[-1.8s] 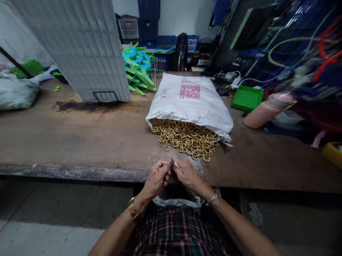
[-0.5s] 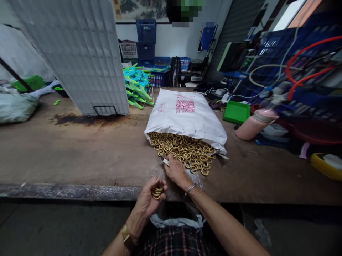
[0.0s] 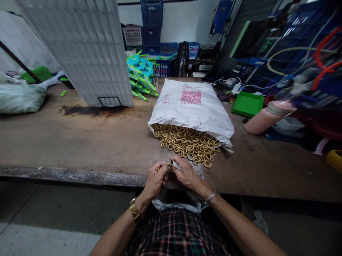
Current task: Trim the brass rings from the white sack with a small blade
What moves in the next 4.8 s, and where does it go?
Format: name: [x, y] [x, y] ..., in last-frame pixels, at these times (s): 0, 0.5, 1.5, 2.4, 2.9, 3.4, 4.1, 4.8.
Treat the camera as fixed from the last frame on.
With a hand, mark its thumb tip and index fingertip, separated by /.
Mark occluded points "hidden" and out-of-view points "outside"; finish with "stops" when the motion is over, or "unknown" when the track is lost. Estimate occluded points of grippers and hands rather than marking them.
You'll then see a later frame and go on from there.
small blade with white handle: [175, 164] [182, 161] [175, 168] [168, 150] [177, 157] [182, 159] [181, 159] [174, 168]
brass ring: hidden hidden hidden hidden [171, 159] [174, 167] [173, 167] [170, 166]
left hand: [167, 164]/[168, 167] [175, 164]/[174, 169] [172, 164]/[171, 168] [164, 165]/[165, 163] [164, 162]/[163, 165] [172, 168]/[176, 164] [173, 165]/[174, 170] [173, 165]/[170, 168]
right hand: [172, 166]/[170, 164] [176, 161]/[178, 169] [177, 172]/[173, 171] [171, 152]/[170, 150] [175, 159]/[175, 162] [175, 166]/[175, 163] [173, 161]/[175, 170] [176, 173]/[172, 171]

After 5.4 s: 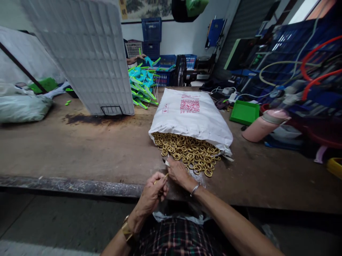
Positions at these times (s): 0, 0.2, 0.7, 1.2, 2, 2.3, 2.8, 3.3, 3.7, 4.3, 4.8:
small blade with white handle: [167, 163] [162, 154] [161, 156] [166, 155] [181, 169] [180, 169] [175, 176] [173, 178] [164, 156] [166, 157] [176, 169]
brass ring: hidden hidden hidden [163, 163] [172, 175] [172, 176] [171, 175] [169, 177] hidden hidden hidden
left hand: [165, 177]/[164, 182] [159, 173]/[160, 178] [156, 173]/[158, 177] [158, 175]/[156, 178] [172, 175]/[171, 178] [172, 175]/[170, 179] [170, 175]/[169, 179] [171, 177]/[168, 182] [162, 174]/[163, 179] [157, 173]/[157, 175] [171, 172]/[172, 175]
right hand: [170, 166]/[168, 164] [164, 156]/[164, 151] [167, 157]/[163, 154] [167, 159]/[164, 159] [173, 171]/[176, 178] [173, 172]/[176, 178] [176, 178]/[173, 180] [177, 181]/[172, 178] [168, 161]/[165, 156] [167, 159]/[167, 158] [174, 172]/[175, 175]

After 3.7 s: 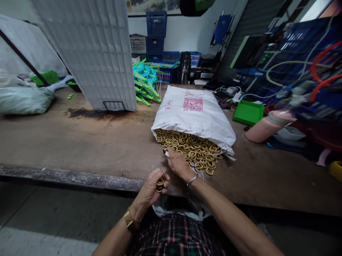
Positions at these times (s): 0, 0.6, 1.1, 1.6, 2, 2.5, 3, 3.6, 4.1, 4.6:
small blade with white handle: [166, 153] [168, 154] [178, 165] [186, 167] [186, 167] [185, 170] [185, 174] [177, 177] [183, 171] [182, 172]
bunch of brass rings: [160, 186] [156, 181] hidden hidden hidden hidden [171, 187] [170, 187] stops
brass ring: hidden hidden [173, 167] [173, 170] [177, 174] [177, 175] [176, 174] [175, 178] [174, 172] [174, 174]
left hand: [164, 170]/[165, 175] [159, 168]/[159, 171] [173, 169]/[174, 171] [172, 168]/[171, 171] [179, 173]/[177, 176] [178, 175]/[176, 179] [175, 174]/[173, 177] [176, 178]/[174, 183] [174, 175]/[174, 178] [171, 172]/[171, 175]
right hand: [170, 158]/[167, 153] [169, 156]/[168, 155] [176, 168]/[177, 172] [180, 168]/[178, 171] [179, 167]/[181, 175] [179, 170]/[181, 176] [181, 174]/[180, 179] [182, 181]/[175, 179] [175, 173]/[175, 181] [177, 173]/[177, 175]

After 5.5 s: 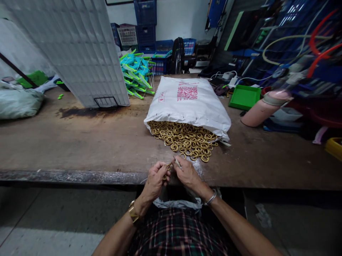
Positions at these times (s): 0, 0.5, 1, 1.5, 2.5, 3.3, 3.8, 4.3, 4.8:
small blade with white handle: [177, 163] [171, 168] [185, 157] [184, 156] [180, 163] [175, 170] [174, 170] [175, 168] [173, 166]
left hand: [167, 164]/[167, 169] [170, 167]/[168, 172] [172, 193]/[172, 198] [173, 189]/[172, 187] [173, 169]/[172, 173] [171, 167]/[171, 171] [172, 167]/[171, 173] [169, 168]/[171, 174] [170, 170]/[171, 177]
right hand: [174, 164]/[173, 167] [176, 172]/[170, 168] [185, 159]/[187, 156] [185, 158]/[186, 157] [174, 164]/[176, 172] [180, 175]/[174, 174] [179, 175]/[174, 173] [178, 172]/[173, 171] [177, 171]/[172, 168]

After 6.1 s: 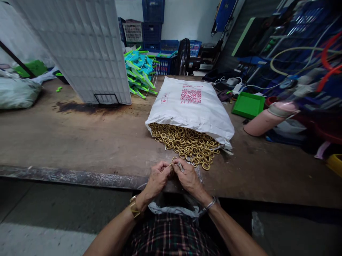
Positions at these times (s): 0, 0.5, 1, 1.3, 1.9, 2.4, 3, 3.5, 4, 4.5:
small blade with white handle: [180, 165] [180, 164] [175, 170] [174, 169] [177, 163] [178, 166] [177, 164] [176, 166] [170, 172] [178, 162]
brass ring: [172, 166] [172, 168] [172, 168] [171, 168] [168, 166] [167, 170] [167, 174] [168, 174] [165, 170] [168, 174]
left hand: [173, 165]/[171, 169] [174, 167]/[172, 174] [174, 166]/[172, 171] [173, 166]/[171, 171] [167, 165]/[167, 169] [166, 167]/[164, 171] [168, 171]/[168, 175] [168, 171]/[167, 175] [165, 168]/[164, 172] [167, 172]/[165, 177]
right hand: [173, 165]/[172, 166] [174, 163]/[176, 169] [179, 175]/[173, 172] [179, 175]/[173, 171] [172, 164]/[172, 173] [173, 168]/[174, 171] [170, 165]/[172, 174] [169, 167]/[171, 172] [171, 176]/[167, 176] [180, 166]/[178, 163]

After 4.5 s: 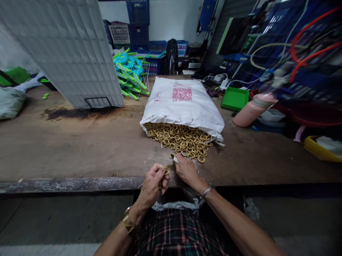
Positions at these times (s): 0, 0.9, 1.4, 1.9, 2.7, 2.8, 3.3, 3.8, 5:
small blade with white handle: [175, 159] [176, 163] [179, 161] [178, 164] [171, 168] [171, 165] [178, 153] [174, 161] [181, 159]
brass ring: [172, 156] [170, 167] [171, 169] [171, 166] [168, 167] [168, 167] hidden hidden hidden
left hand: [165, 167]/[164, 173] [167, 165]/[166, 168] [171, 167]/[171, 172] [170, 166]/[169, 170] [170, 165]/[167, 170] [170, 166]/[168, 172] [167, 167]/[167, 170] [163, 164]/[162, 172] [172, 161]/[173, 165]
right hand: [177, 162]/[175, 160] [173, 164]/[171, 163] [172, 163]/[175, 171] [176, 165]/[175, 168] [176, 172]/[171, 169] [177, 169]/[172, 167] [178, 156]/[179, 151] [177, 163]/[176, 159] [174, 159]/[177, 167]

